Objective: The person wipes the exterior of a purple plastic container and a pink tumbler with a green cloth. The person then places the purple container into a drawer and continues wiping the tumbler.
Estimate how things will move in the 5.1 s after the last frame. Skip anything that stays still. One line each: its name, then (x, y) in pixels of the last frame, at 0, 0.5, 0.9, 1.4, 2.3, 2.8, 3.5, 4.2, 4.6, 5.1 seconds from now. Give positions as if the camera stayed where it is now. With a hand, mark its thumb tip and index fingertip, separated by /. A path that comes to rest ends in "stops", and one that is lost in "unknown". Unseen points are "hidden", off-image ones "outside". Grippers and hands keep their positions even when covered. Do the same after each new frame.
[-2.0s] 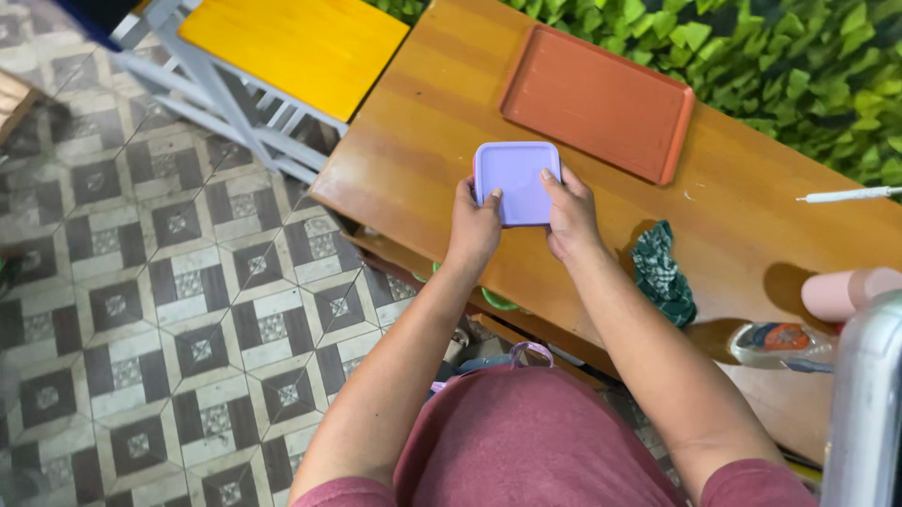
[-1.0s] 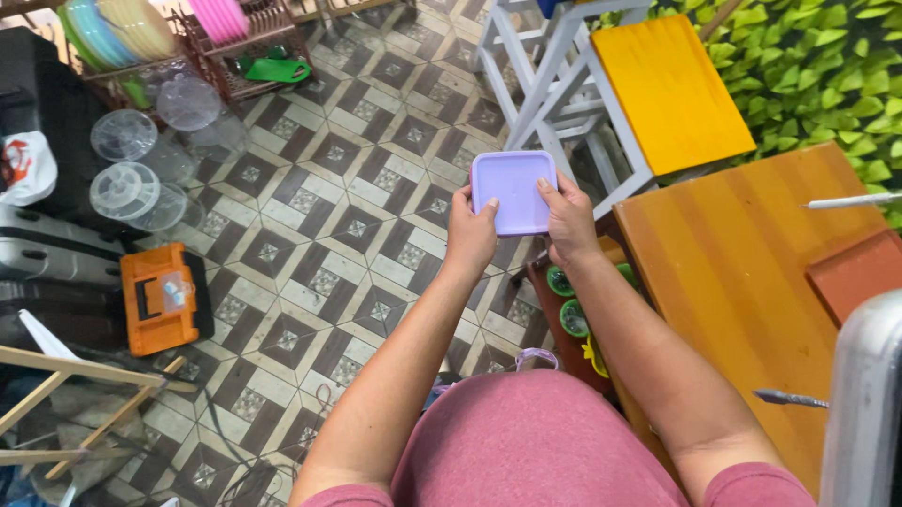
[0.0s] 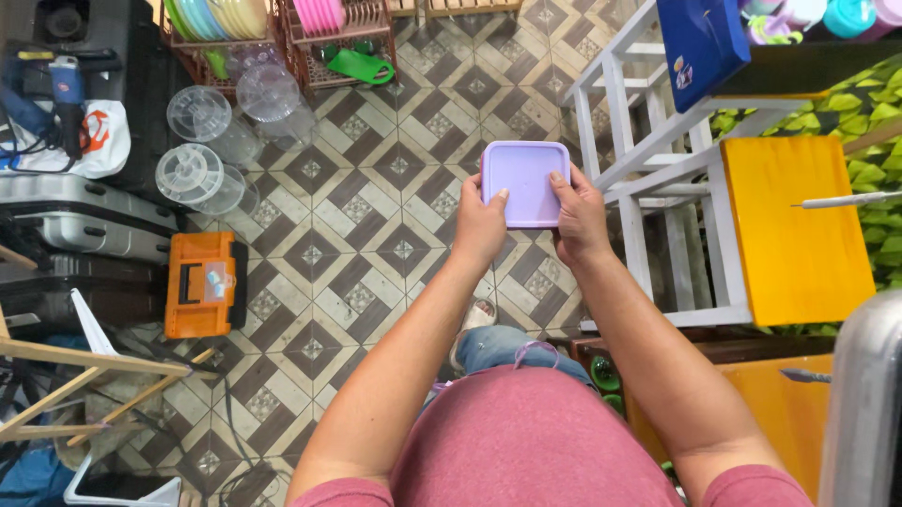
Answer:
purple square lidded container: (526, 183) (525, 158) (521, 133) outside outside outside outside (667, 34) (685, 53) (688, 53)
left hand: (506, 189)/(490, 175) (503, 165)/(489, 153) (502, 138)/(489, 128) outside outside outside outside (658, 19)/(661, 20) (676, 28)/(677, 32) (673, 34)/(668, 35)
right hand: (554, 173)/(548, 156) (550, 143)/(543, 125) (547, 116)/(541, 102) outside outside outside outside (683, 27)/(685, 31) (700, 52)/(701, 56) (699, 53)/(707, 62)

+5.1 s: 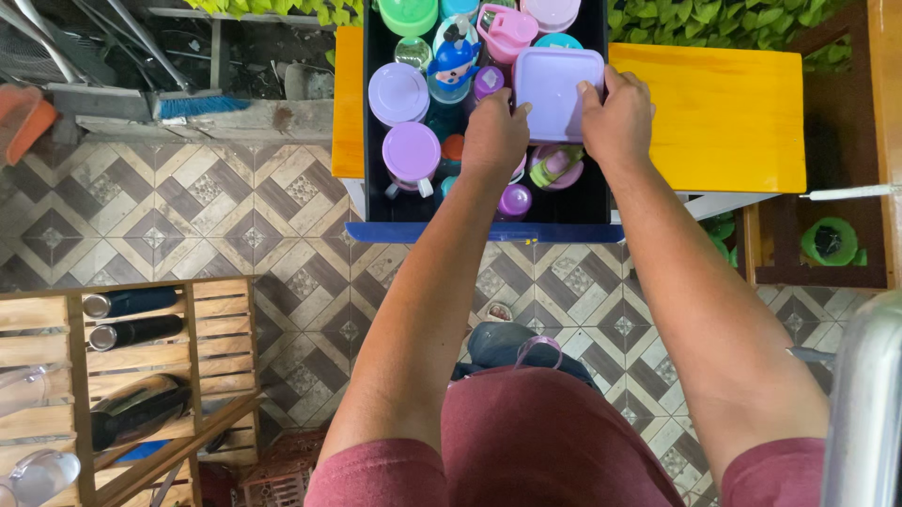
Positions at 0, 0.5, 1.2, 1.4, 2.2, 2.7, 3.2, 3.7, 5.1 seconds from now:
purple square lidded container: (558, 94) (555, 98) (577, 95) (577, 95) (577, 95) (577, 95) (577, 95) hidden hidden
left hand: (527, 106)/(511, 105) (522, 114)/(507, 117) (486, 77)/(482, 102) (532, 78)/(510, 109) (643, 166)/(623, 182) outside/(881, 278) outside outside outside
right hand: (579, 88)/(591, 79) (581, 94)/(594, 97) (683, 76)/(677, 100) (672, 91)/(655, 108) (816, 229)/(799, 238) outside outside outside outside

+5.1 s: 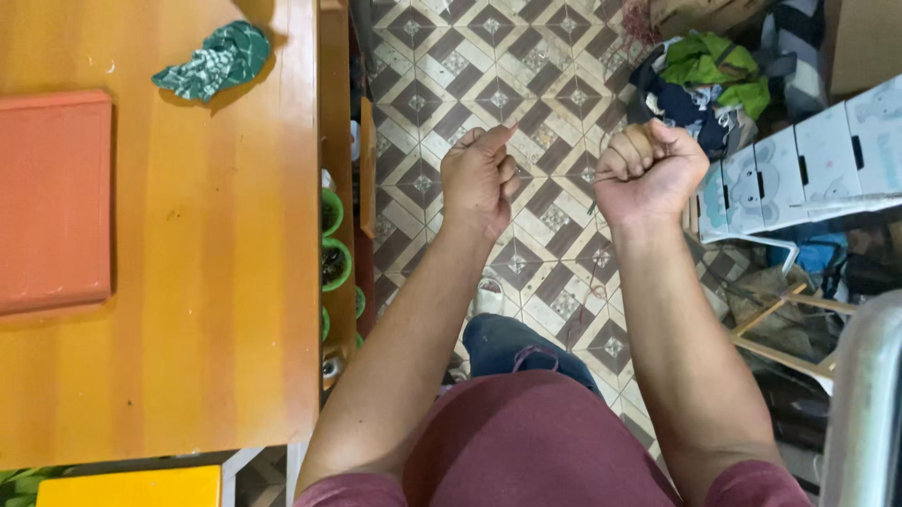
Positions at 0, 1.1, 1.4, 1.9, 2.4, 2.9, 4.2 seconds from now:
left hand: (511, 116)/(483, 141) outside outside outside outside outside outside
right hand: (668, 114)/(666, 153) outside outside outside outside outside outside

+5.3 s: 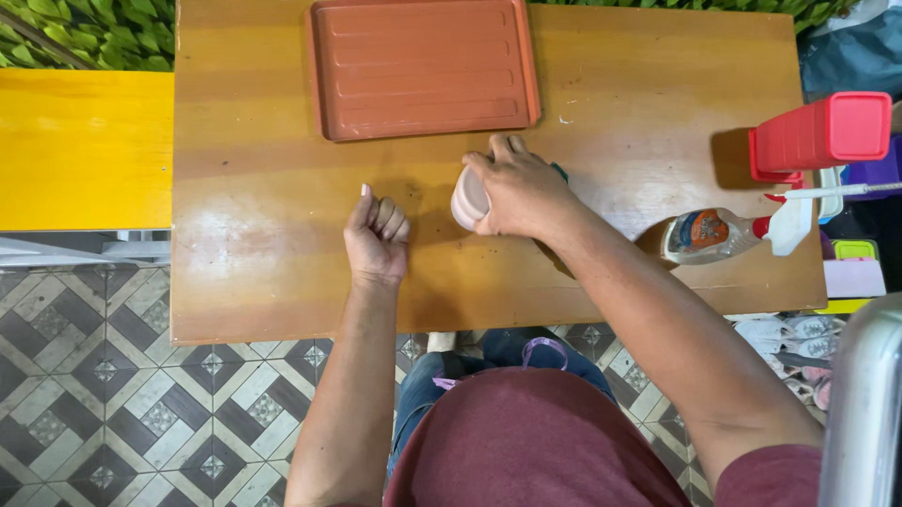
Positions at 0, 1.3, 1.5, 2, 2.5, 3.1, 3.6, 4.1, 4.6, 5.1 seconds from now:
pink tumbler body: (469, 206) (442, 220) (442, 220) (442, 220) (442, 220) (444, 208) (440, 215) (432, 218) stops
pink flip-top tumbler lid with loop: (476, 186) (446, 201) (446, 201) (446, 201) (446, 201) (476, 215) (461, 226) (451, 228) (448, 236) (435, 247)
left hand: (363, 186)/(368, 224) (391, 238)/(369, 215) (398, 247)/(360, 213) (385, 236)/(371, 228) (306, 213)/(371, 188) (408, 202)/(425, 194) (423, 192)/(416, 204) (412, 187)/(410, 216) (416, 191)/(406, 220) (404, 187)/(428, 230)
right hand: (485, 233)/(471, 157) (483, 237)/(493, 200) (476, 240)/(492, 192) (504, 218)/(514, 223) (593, 192)/(570, 177) (492, 170)/(459, 182) (484, 182)/(470, 201) (493, 174)/(475, 201) (476, 200)/(464, 200) (480, 255)/(468, 187)

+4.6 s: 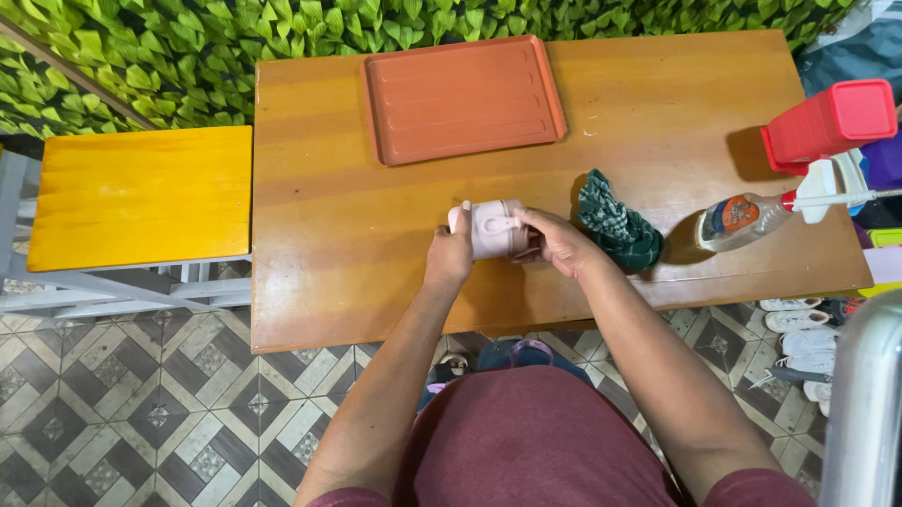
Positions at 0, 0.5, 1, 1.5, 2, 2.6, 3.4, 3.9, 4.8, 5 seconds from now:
pink tumbler body: (483, 230) (478, 231) (455, 231) (447, 236) (440, 218) (554, 137) (518, 160) stops
pink flip-top tumbler lid with loop: (516, 227) (521, 224) (528, 202) (528, 185) (489, 181) (489, 181) (489, 181) (489, 181) (464, 223) (447, 220)
left hand: (465, 204)/(451, 234) (455, 202)/(474, 241) (417, 214)/(466, 238) (406, 223)/(458, 238) (402, 218)/(449, 236) (441, 222)/(463, 252) (450, 225)/(444, 224) (452, 239)/(420, 210) (475, 249)/(448, 223) (429, 216)/(452, 224)
right hand: (520, 208)/(505, 212) (529, 255)/(512, 197) (526, 234)/(537, 170) (524, 212)/(542, 159) (438, 246)/(455, 179) (540, 159)/(587, 104) (551, 212)/(565, 182) (536, 227)/(553, 191) (717, 257)/(725, 257) (764, 270)/(791, 266)

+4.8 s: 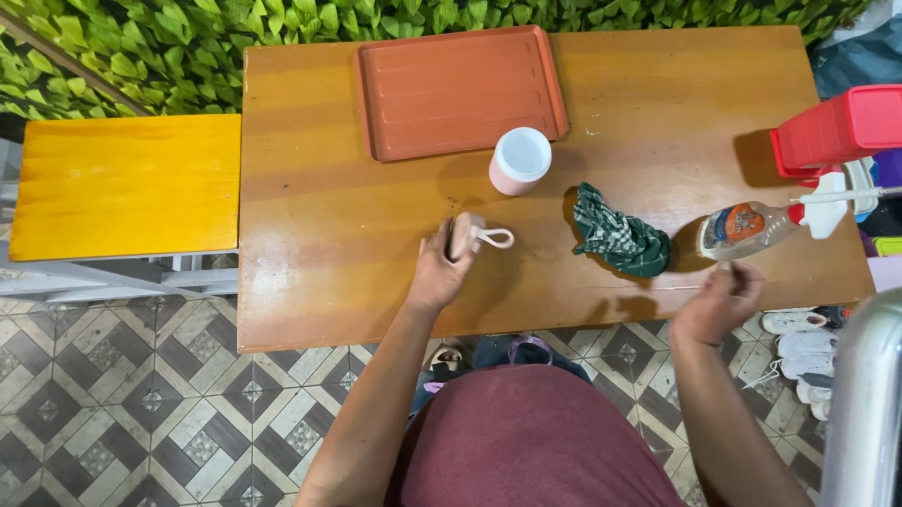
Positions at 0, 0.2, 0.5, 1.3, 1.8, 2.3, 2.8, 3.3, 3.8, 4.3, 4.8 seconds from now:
pink flip-top tumbler lid with loop: (464, 237) (446, 232) (431, 229) (509, 243) (477, 256) (477, 260) (494, 261) (526, 253) (536, 266) (556, 282) (539, 265)
clear spray bottle with white trigger: (751, 228) (751, 228) (751, 228) (592, 326) (703, 235) (722, 229) (730, 231) stops
left hand: (476, 248)/(450, 219) (431, 213)/(454, 221) (397, 199)/(449, 205) (446, 203)/(493, 204) (444, 208)/(493, 210) (435, 212)/(484, 215) (472, 215)/(501, 245) (534, 259)/(493, 208) (535, 256)/(507, 204) (501, 215)/(488, 225) (483, 213)/(488, 204)
right hand: (724, 266)/(733, 266) (771, 280)/(800, 277) (782, 211)/(839, 191) (562, 284)/(550, 266) (753, 198)/(756, 176) (759, 190)/(774, 182) (566, 274)/(583, 233) (547, 220)/(513, 215) (552, 217)/(502, 215) (556, 217)/(505, 220) (554, 218)/(509, 230)

